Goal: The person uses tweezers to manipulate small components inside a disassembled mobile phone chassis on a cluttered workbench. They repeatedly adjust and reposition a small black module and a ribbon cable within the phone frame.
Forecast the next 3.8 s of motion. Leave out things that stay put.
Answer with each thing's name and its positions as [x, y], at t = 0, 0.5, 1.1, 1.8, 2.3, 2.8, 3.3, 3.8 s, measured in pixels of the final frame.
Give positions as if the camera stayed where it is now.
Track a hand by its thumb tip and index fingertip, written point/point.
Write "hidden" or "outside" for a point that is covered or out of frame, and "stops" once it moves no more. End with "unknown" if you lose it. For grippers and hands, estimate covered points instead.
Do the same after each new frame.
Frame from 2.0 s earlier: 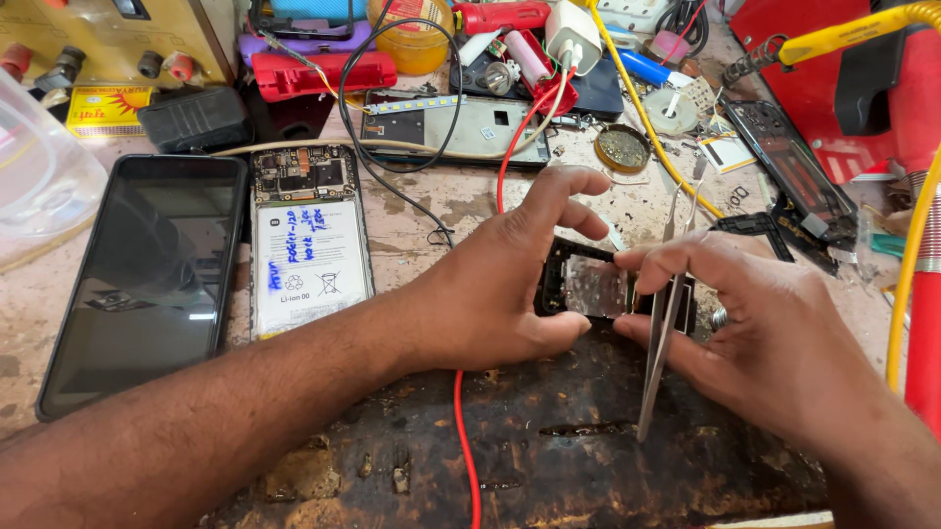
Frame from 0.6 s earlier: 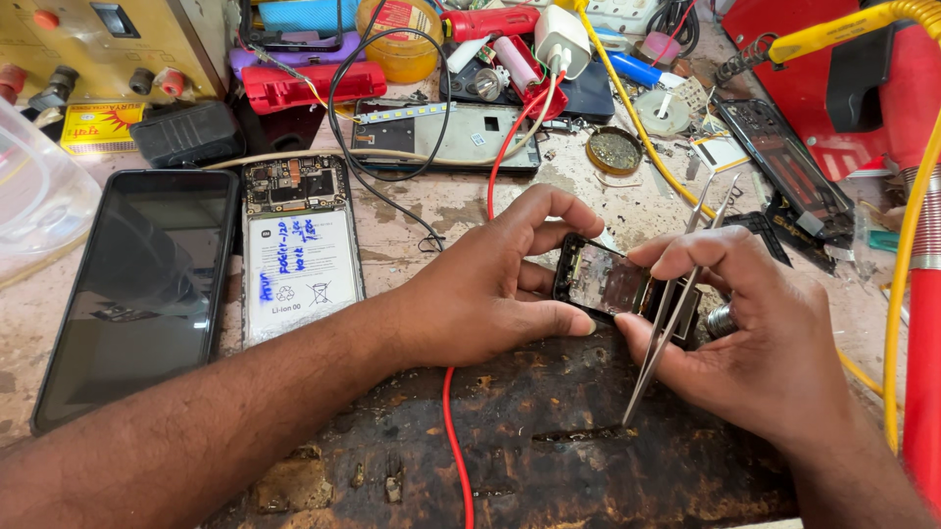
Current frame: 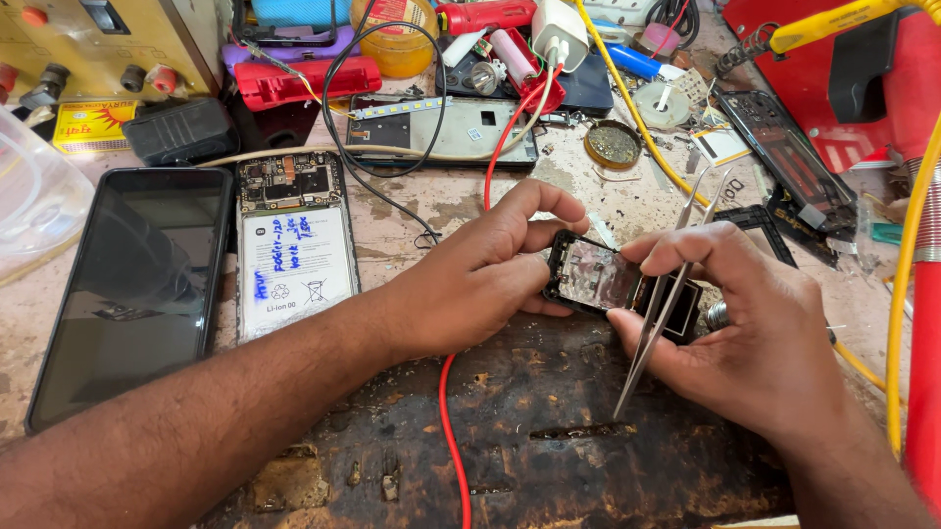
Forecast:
metal tweezers: [666, 294] [665, 295] [669, 300] [666, 304] [667, 307] [668, 309] [670, 317] [670, 317]
left hand: [548, 267]/[582, 224] [546, 278]/[581, 226] [545, 281]/[583, 226] [540, 284]/[581, 225] [552, 270]/[585, 221] [559, 270]/[604, 226] [558, 280]/[604, 207] [558, 282]/[606, 201]
right hand: [616, 322]/[661, 263] [612, 321]/[655, 270] [616, 321]/[656, 273] [618, 322]/[656, 274] [621, 323]/[654, 275] [621, 319]/[660, 272] [618, 322]/[656, 286] [621, 325]/[659, 286]

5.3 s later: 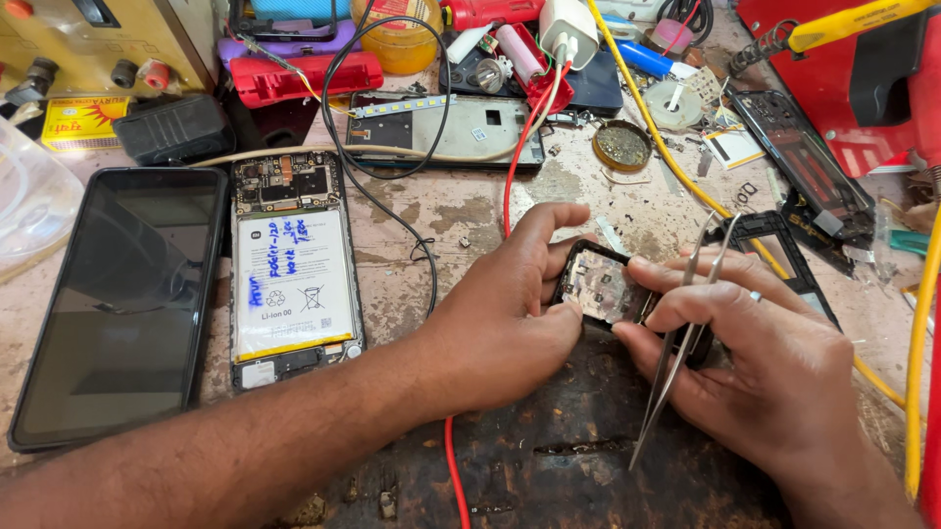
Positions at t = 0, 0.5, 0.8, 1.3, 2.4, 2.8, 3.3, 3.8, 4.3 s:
small black disassembled phone: [629, 298] [629, 294] [630, 294] [629, 293] [622, 297] [608, 295] [638, 300] [627, 304] [621, 309]
metal tweezers: [681, 338] [681, 334] [681, 333] [685, 328] [668, 347] [661, 349] [748, 343] [704, 334] [702, 333]
left hand: [576, 308]/[592, 212] [581, 317]/[601, 223] [583, 317]/[609, 228] [592, 322]/[616, 238] [604, 295]/[609, 249] [589, 286]/[605, 254] [595, 286]/[615, 251] [601, 295]/[623, 267] [604, 292]/[627, 279]
right hand: [621, 329]/[660, 312] [623, 324]/[665, 308] [624, 323]/[666, 304] [625, 322]/[675, 301] [618, 323]/[654, 320] [608, 333]/[644, 321] [682, 302]/[729, 279] [651, 299]/[683, 280] [643, 297]/[684, 284]

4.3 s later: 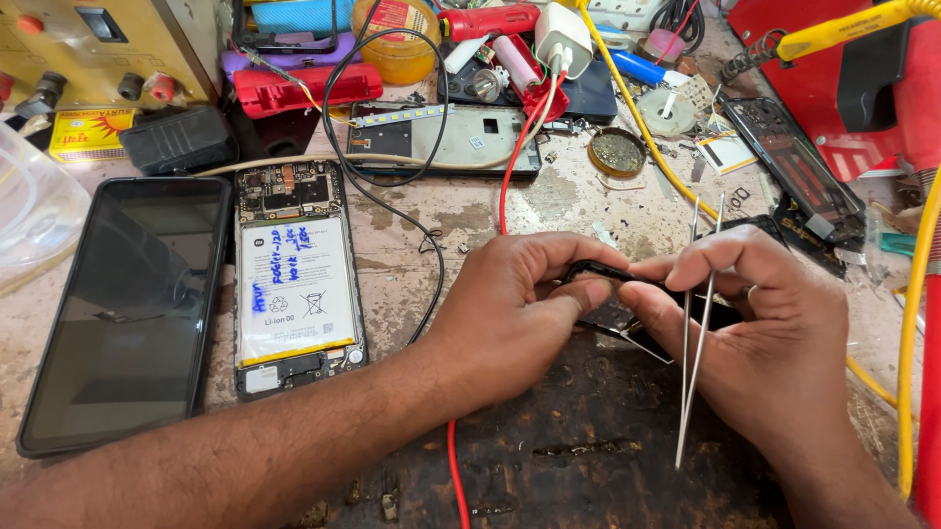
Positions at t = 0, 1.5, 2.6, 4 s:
small black disassembled phone: [617, 307] [622, 314] [626, 289] [623, 327]
metal tweezers: [695, 329] [692, 328] [756, 310] [737, 303]
left hand: [600, 291]/[622, 278] [615, 307]/[622, 279] [611, 329]/[626, 264] [622, 290]/[649, 286]
right hand: [638, 295]/[678, 282] [638, 298]/[667, 288] [698, 276]/[750, 254] [670, 286]/[733, 250]

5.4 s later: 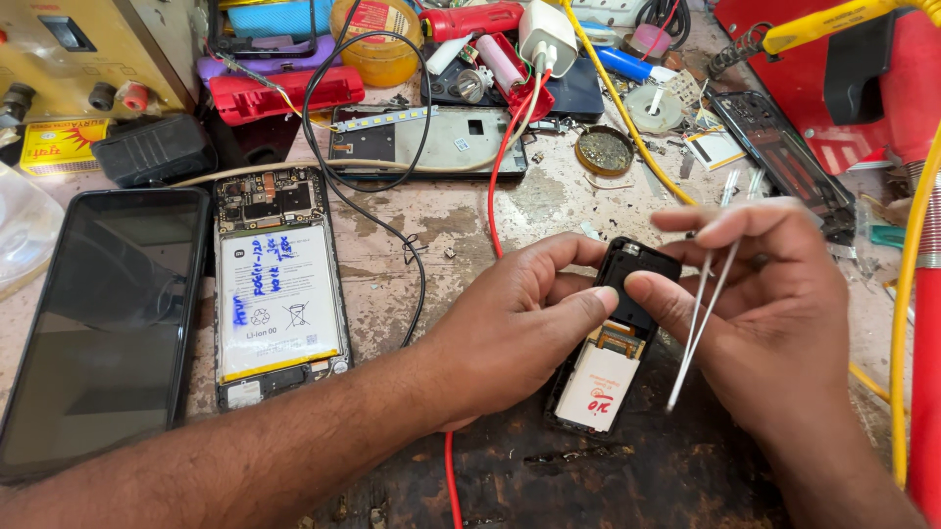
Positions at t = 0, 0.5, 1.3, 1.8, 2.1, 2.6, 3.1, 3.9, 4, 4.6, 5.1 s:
small black disassembled phone: [613, 335] [599, 328] [593, 331] [597, 333] [596, 330] [596, 325] [597, 321] [587, 339] [579, 346] [605, 312] [609, 324]
metal tweezers: [709, 289] [703, 301] [697, 310] [693, 312] [686, 300] [671, 292] [665, 292] [691, 300] [689, 309] [698, 302] [709, 307]
left hand: [613, 296]/[629, 275] [603, 279]/[607, 267] [598, 275]/[612, 272] [600, 280]/[613, 274] [601, 271]/[613, 267] [576, 278]/[600, 217] [589, 277]/[599, 214] [583, 303]/[594, 254] [583, 305]/[600, 279] [611, 347]/[601, 263] [607, 384]/[609, 216]
right hand: [644, 289]/[710, 238] [640, 277]/[677, 242] [625, 288]/[664, 255] [628, 282]/[664, 257] [623, 272]/[656, 248] [626, 302]/[658, 269] [617, 301]/[649, 273] [648, 284]/[682, 253] [647, 290]/[680, 261] [661, 285]/[690, 258] [669, 275]/[694, 257]

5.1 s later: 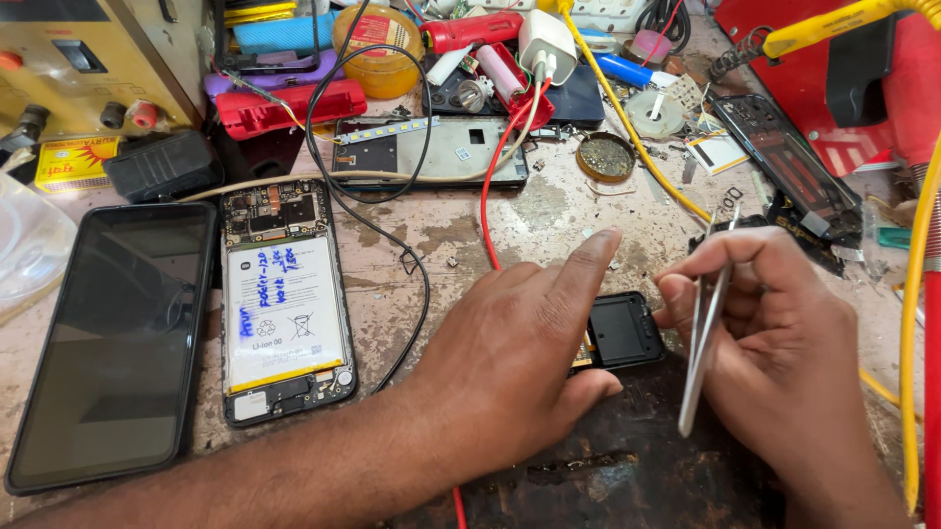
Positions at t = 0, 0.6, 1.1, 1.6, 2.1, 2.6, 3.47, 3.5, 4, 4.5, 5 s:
small black disassembled phone: [606, 334] [605, 345] [600, 345] [609, 350] [625, 359] [619, 356] [617, 355] [617, 354] [625, 363] [635, 366] [661, 366]
metal tweezers: [706, 316] [735, 380] [708, 366] [748, 358] [822, 365] [731, 427] [714, 416] [712, 414] [739, 414] [770, 420] [824, 416]
left hand: [606, 393]/[604, 227] [591, 408]/[576, 337] [578, 402]/[569, 347] [628, 431]/[589, 346] [631, 384]/[637, 289] [634, 377]/[668, 288] [612, 385]/[661, 308] [611, 386]/[661, 309] [625, 395]/[671, 304] [628, 400]/[665, 264] [654, 412]/[676, 254]
right hand: [666, 284]/[690, 266] [666, 352]/[675, 319] [642, 390]/[667, 331] [668, 383]/[688, 323] [738, 342]/[756, 320] [685, 402]/[691, 383] [674, 388]/[676, 379] [672, 389]/[673, 376] [683, 370]/[694, 365] [690, 373]/[706, 367] [730, 359]/[751, 350]

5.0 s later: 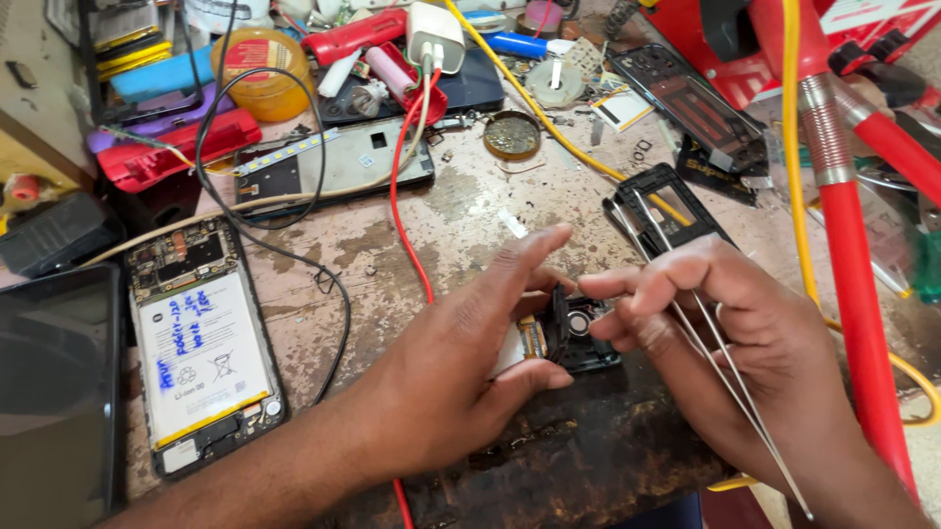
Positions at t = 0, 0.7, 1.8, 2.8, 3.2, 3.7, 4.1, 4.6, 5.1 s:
small black disassembled phone: [559, 336] [550, 338] [552, 344] [565, 350] [563, 335] [567, 314] [560, 311] [553, 307] [549, 304]
metal tweezers: [718, 353] [682, 330] [682, 342] [684, 359] [689, 366] [716, 348] [701, 346] stops
left hand: [563, 382]/[553, 225] [556, 398]/[538, 245] [543, 400]/[527, 306] [540, 401]/[558, 339] [535, 401]/[557, 345] [543, 384]/[562, 327] [525, 370]/[559, 322] [524, 368]/[544, 318] [530, 362]/[546, 309]
right hand: [631, 314]/[645, 303] [596, 329]/[625, 304] [603, 339]/[641, 317] [602, 335]/[645, 318] [612, 374]/[662, 349] [628, 333]/[673, 302] [608, 322]/[653, 305] [612, 337]/[653, 312] [609, 309]/[641, 303]

